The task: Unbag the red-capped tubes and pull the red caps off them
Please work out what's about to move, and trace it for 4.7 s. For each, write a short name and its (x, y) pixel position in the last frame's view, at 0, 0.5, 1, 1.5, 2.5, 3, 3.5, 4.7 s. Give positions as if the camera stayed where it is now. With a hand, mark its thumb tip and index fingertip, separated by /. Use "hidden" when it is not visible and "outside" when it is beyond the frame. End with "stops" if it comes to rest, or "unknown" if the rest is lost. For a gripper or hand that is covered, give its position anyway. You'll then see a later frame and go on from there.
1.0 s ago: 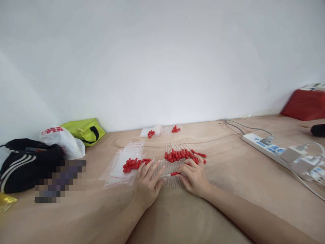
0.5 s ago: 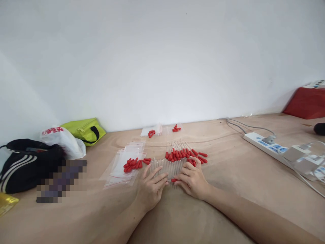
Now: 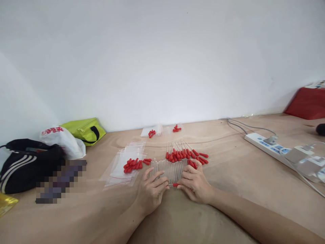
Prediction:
clear glass tube: (168, 186) (169, 187) (154, 167) (155, 172) hidden hidden hidden hidden
red rubber cap: (176, 185) (178, 187) (200, 151) (206, 155) hidden hidden hidden hidden
clear glass tube: hidden hidden hidden hidden (190, 145) (178, 169) (169, 181) (171, 185)
red rubber cap: hidden hidden hidden hidden (199, 151) (190, 168) (178, 181) (182, 184)
left hand: (168, 183)/(171, 186) (167, 187)/(171, 189) (151, 172)/(157, 162) (160, 179)/(158, 163) (162, 185)/(157, 164) (160, 180)/(156, 162) (168, 183)/(172, 181) (163, 187)/(169, 186)
right hand: (178, 186)/(179, 187) (181, 187)/(182, 190) (201, 154)/(198, 151) (202, 155)/(203, 157) (195, 148)/(196, 153) (192, 168)/(189, 166) (177, 183)/(175, 179) (185, 185)/(183, 186)

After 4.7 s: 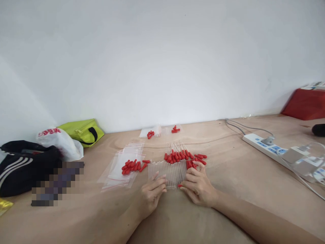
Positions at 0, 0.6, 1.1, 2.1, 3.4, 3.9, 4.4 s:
clear glass tube: (169, 187) (148, 164) (151, 173) hidden hidden hidden hidden
red rubber cap: (180, 186) (202, 150) (204, 156) hidden hidden hidden hidden
clear glass tube: hidden hidden hidden (183, 148) (166, 182) (168, 187) (168, 188)
red rubber cap: hidden hidden hidden (190, 155) (176, 180) (176, 185) (176, 187)
left hand: (161, 189)/(168, 188) (146, 169)/(151, 159) (158, 184)/(154, 164) (157, 187)/(154, 166) (164, 182)/(167, 181) (165, 187)/(170, 187) (165, 188)/(170, 189)
right hand: (183, 186)/(182, 188) (202, 153)/(203, 154) (200, 157)/(203, 160) (183, 155)/(188, 160) (179, 181)/(178, 179) (177, 186)/(177, 186) (179, 188)/(180, 190)

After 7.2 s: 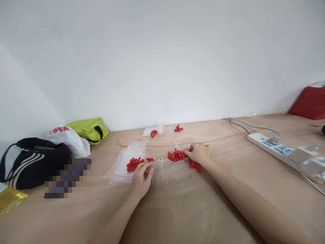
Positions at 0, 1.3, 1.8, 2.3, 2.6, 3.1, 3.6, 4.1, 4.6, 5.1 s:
clear glass tube: (183, 146) (171, 184) (172, 186) (152, 165) (153, 167) (155, 171) hidden hidden hidden hidden
red rubber cap: (187, 153) (181, 183) (182, 186) (202, 149) (201, 151) (204, 153) hidden hidden hidden hidden
clear glass tube: hidden hidden hidden hidden hidden hidden (189, 146) (190, 148) (171, 181) (172, 181)
red rubber cap: hidden hidden hidden hidden hidden hidden (195, 152) (198, 151) (180, 180) (180, 180)
left hand: (152, 169)/(153, 164) (169, 185)/(174, 185) (169, 187)/(174, 187) (150, 169)/(154, 163) (150, 169)/(155, 161) (155, 171)/(156, 163) (152, 170)/(153, 164) (153, 170)/(153, 162) (168, 181)/(170, 178) (169, 182)/(174, 180)
right hand: (186, 150)/(190, 154) (181, 184)/(181, 183) (184, 187)/(183, 188) (206, 153)/(202, 148) (205, 151)/(206, 153) (207, 150)/(206, 153) (195, 150)/(198, 154) (194, 150)/(195, 155) (182, 180)/(183, 180) (180, 181)/(179, 179)

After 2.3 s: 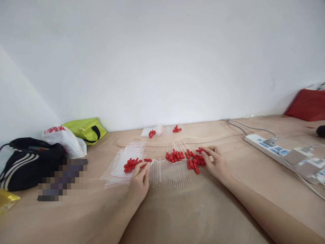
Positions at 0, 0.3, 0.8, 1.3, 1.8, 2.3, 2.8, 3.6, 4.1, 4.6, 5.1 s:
clear glass tube: (150, 166) (151, 168) (153, 172) hidden hidden hidden hidden hidden hidden hidden hidden
clear glass tube: hidden hidden hidden (187, 147) (188, 149) (169, 183) (169, 182) (154, 173) (152, 169) (153, 174) hidden
red rubber cap: hidden hidden hidden (193, 153) (196, 152) (178, 181) (178, 181) (189, 170) (201, 153) (201, 155) hidden
left hand: (148, 170)/(152, 164) (148, 170)/(153, 162) (153, 172)/(154, 164) (150, 171)/(151, 165) (151, 171)/(151, 163) (166, 182)/(168, 179) (167, 184)/(172, 181) (151, 176)/(155, 171) (149, 173)/(156, 163) (155, 176)/(156, 167) (151, 175)/(154, 166)
right hand: (204, 154)/(200, 149) (204, 152)/(205, 154) (205, 151)/(204, 154) (193, 151)/(196, 155) (192, 151)/(193, 156) (180, 181)/(181, 181) (179, 182)/(177, 180) (193, 171)/(189, 169) (205, 153)/(205, 153) (204, 153)/(204, 154) (191, 149)/(194, 152)

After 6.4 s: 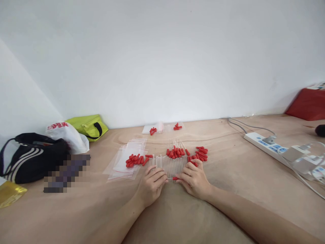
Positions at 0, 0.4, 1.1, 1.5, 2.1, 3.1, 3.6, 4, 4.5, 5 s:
clear glass tube: (168, 179) (168, 180) (160, 175) (150, 162) (152, 167) hidden hidden hidden hidden hidden
red rubber cap: (176, 178) (175, 180) (185, 174) (199, 144) (200, 148) hidden hidden hidden hidden hidden
clear glass tube: hidden hidden hidden hidden hidden (182, 144) (183, 168) (178, 175) (178, 178) (177, 182)
red rubber cap: hidden hidden hidden hidden hidden (185, 152) (172, 170) (168, 175) (170, 178) (171, 182)
left hand: (166, 179)/(170, 180) (166, 180)/(169, 182) (157, 176)/(161, 176) (147, 165)/(151, 157) (152, 167)/(152, 162) (151, 167)/(152, 163) (166, 177)/(167, 167) (168, 177)/(170, 176) (170, 183)/(174, 175) (169, 184)/(174, 184)
right hand: (177, 179)/(177, 178) (179, 181)/(179, 182) (185, 176)/(184, 178) (200, 149)/(198, 147) (204, 147)/(203, 148) (185, 147)/(186, 145) (180, 171)/(181, 169) (180, 176)/(177, 174) (179, 177)/(177, 178) (179, 182)/(179, 185)

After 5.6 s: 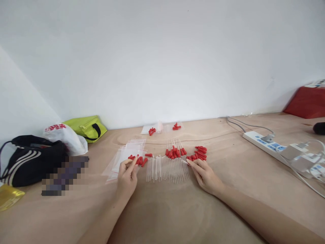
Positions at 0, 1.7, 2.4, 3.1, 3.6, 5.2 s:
red rubber cap: hidden hidden (171, 177) (171, 182) (158, 172) hidden
left hand: (135, 166)/(139, 158) (139, 167)/(140, 165) (171, 178)/(173, 172) (167, 181)/(171, 184) (154, 173)/(158, 170) (177, 209)/(187, 190)

